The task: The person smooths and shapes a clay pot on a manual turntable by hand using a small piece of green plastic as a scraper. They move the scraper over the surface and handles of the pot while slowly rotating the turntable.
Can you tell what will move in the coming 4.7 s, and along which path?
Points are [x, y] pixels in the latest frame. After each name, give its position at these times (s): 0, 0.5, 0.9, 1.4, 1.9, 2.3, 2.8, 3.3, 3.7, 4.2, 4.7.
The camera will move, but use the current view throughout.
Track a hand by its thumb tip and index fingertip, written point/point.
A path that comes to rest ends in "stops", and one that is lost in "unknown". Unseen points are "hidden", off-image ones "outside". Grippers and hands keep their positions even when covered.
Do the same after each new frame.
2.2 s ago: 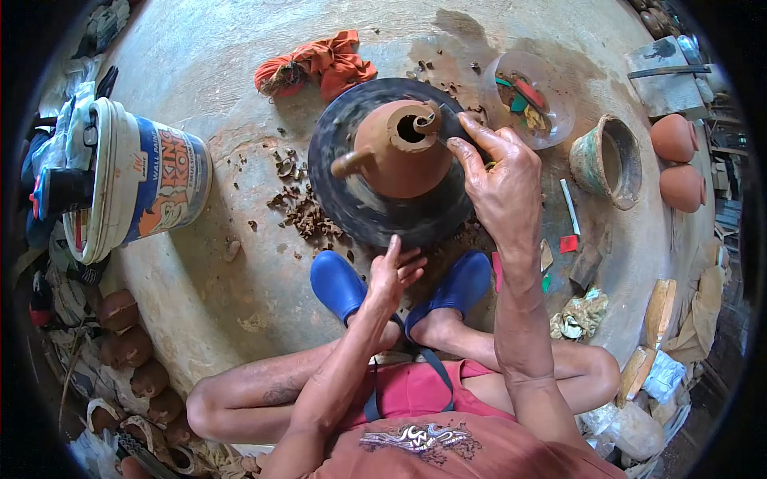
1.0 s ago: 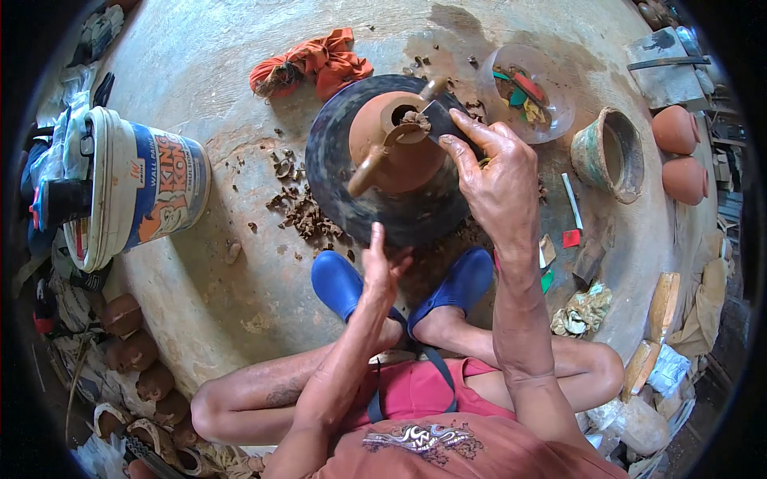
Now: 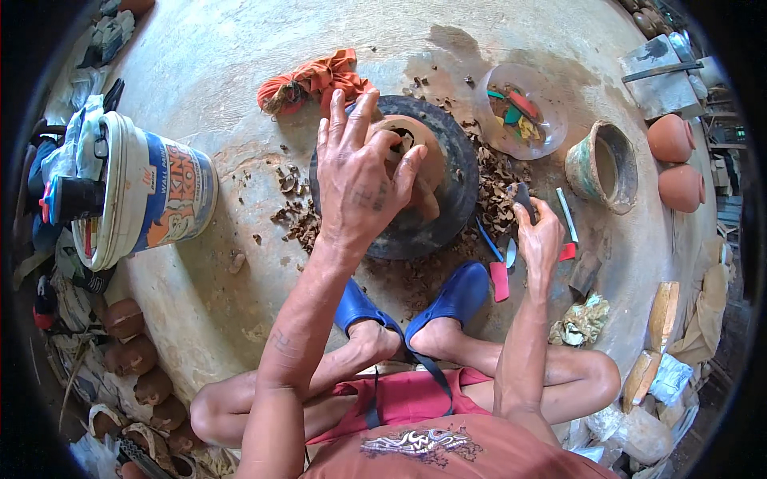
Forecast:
small dark flat scraper: [523, 198] [537, 189] [393, 243] [526, 227] [521, 249] [521, 249] hidden hidden hidden hidden hidden
left hand: [418, 154]/[398, 139] [292, 155]/[286, 150] [406, 272]/[409, 255] [291, 205]/[296, 205] [379, 180]/[354, 131] [349, 180]/[347, 128] [391, 170]/[349, 117] [399, 176]/[362, 111] [412, 174]/[371, 107] [345, 83]/[318, 37] [278, 7]/outside
right hand: [522, 206]/[531, 201] [530, 202]/[538, 194] [419, 260]/[417, 245] [534, 234]/[538, 230] [410, 180]/[436, 139] [376, 219]/[387, 185] [426, 162]/[435, 107] [409, 171]/[415, 118] [416, 164]/[423, 112] [475, 81]/[469, 87] [559, 96]/[559, 99]

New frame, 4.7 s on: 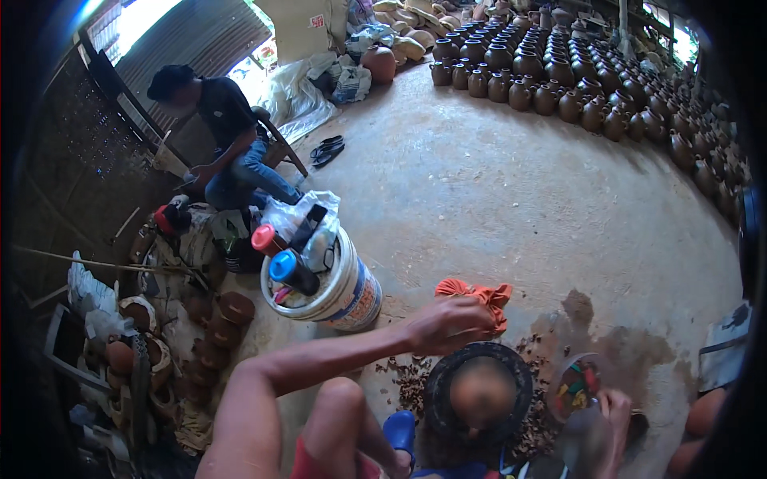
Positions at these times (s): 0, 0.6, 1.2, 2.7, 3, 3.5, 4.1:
left hand: [479, 334]/[495, 323] [300, 454]/[318, 435] outside unknown
right hand: [602, 397]/[603, 397] outside outside unknown

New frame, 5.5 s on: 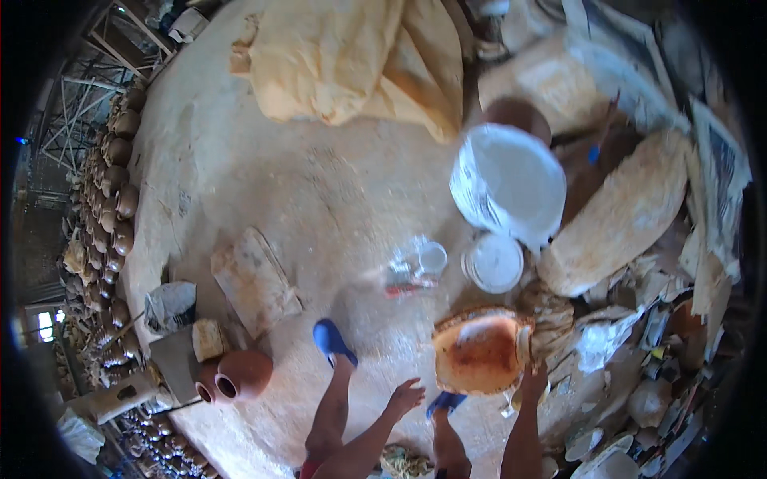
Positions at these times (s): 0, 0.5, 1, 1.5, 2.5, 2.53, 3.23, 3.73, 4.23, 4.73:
pale tan plastic sheet: [354, 60] [354, 60] [380, 48] outside hidden hidden hidden hidden hidden hidden
large orange-brown plastic sheet: hidden hidden hidden outside outside outside outside outside [524, 9] outside
left hand: [423, 391]/[419, 381] [243, 251]/[242, 250] [280, 100]/[288, 110] [296, 24]/[298, 15] [262, 50]/[258, 69] [269, 39]/[266, 58] [214, 180]/[217, 190] [295, 81]/[295, 88] [375, 47]/[369, 50] outside
right hand: [527, 363]/[543, 358] [409, 330]/[436, 318] [396, 93]/[426, 91] outside/[315, 0] [662, 29]/[666, 30] [650, 26]/[654, 27] [337, 21]/[333, 13] outside [617, 3]/[627, 7] outside

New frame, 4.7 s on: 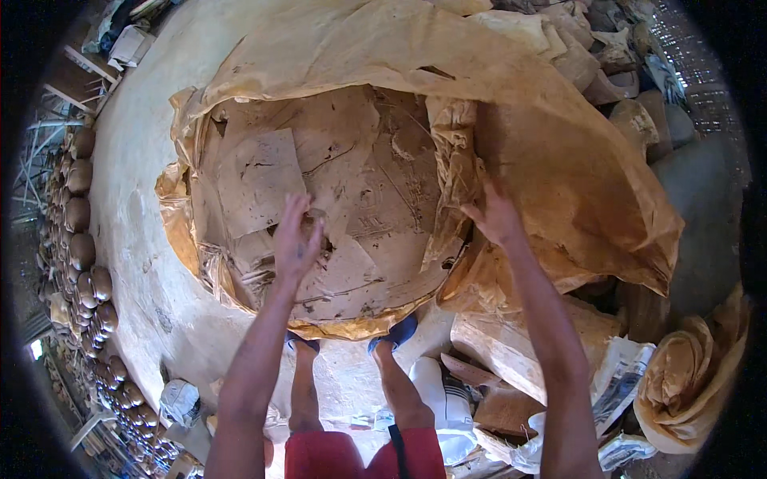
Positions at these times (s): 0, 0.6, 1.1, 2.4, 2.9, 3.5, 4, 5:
large orange-brown plastic sheet: [551, 150] [455, 93] [415, 19] [515, 127] stops
small crumpled plastic scrap: [244, 96] [244, 96] [244, 96] [244, 96] [244, 96] [697, 226] [679, 226] [679, 226]
left hand: [320, 225]/[305, 201] [294, 148]/[271, 125] [308, 160]/[287, 137] unknown
right hand: [467, 211]/[486, 183] [355, 123]/[353, 89] outside [475, 242]/[474, 231] [576, 198]/[577, 195] unknown

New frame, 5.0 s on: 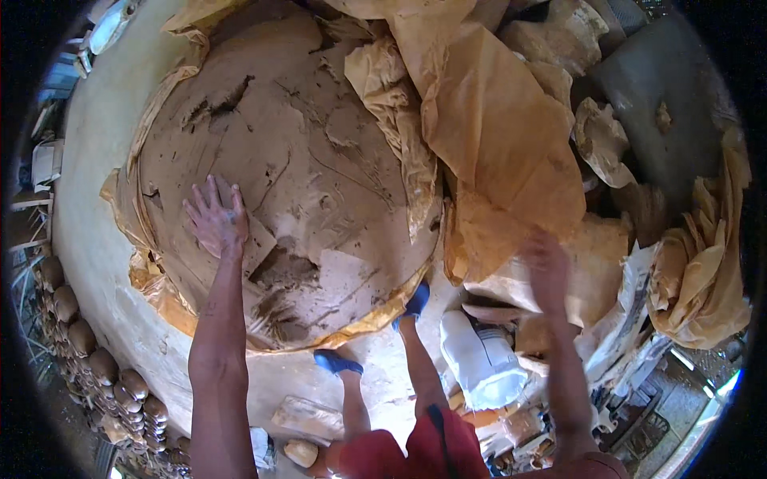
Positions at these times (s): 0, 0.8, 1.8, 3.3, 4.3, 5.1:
large orange-brown plastic sheet: [491, 120] [491, 120] [491, 120] [449, 8] [486, 30] [491, 25]
crumpled tan plastic strip: [393, 114] [508, 113] [464, 78] [452, 63] stops
left hand: [236, 188]/[210, 175] [238, 189]/[212, 176] [245, 195]/[219, 179] [244, 201]/[219, 183] [235, 206]/[211, 188] [241, 198]/[216, 182]
right hand: [532, 250]/[543, 225] [565, 134]/[571, 133] [483, 38]/[486, 31] outside [545, 1]/outside outside

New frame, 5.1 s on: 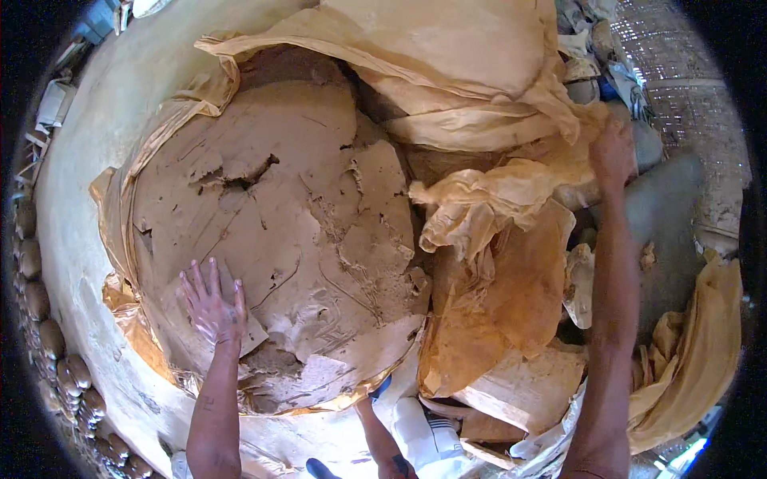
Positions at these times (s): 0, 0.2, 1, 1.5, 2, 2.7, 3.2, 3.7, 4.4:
large orange-brown plastic sheet: [503, 138] [489, 156] stops
crumpled tan plastic strip: [479, 204] [456, 203] [549, 243] hidden hidden hidden hidden hidden hidden
clay-stained yellow plastic sheet: [135, 326] [135, 326] [135, 326] [135, 326] [135, 346] [201, 411] [215, 416] [194, 396] [119, 350]
right hand: [591, 128]/[596, 118] [443, 177]/[447, 162] [628, 282]/[632, 266] [312, 420]/[307, 402] [212, 404]/[219, 392] [252, 466]/[250, 459] [250, 464]/[249, 456] [247, 453]/[249, 444] [136, 351]/[143, 341]

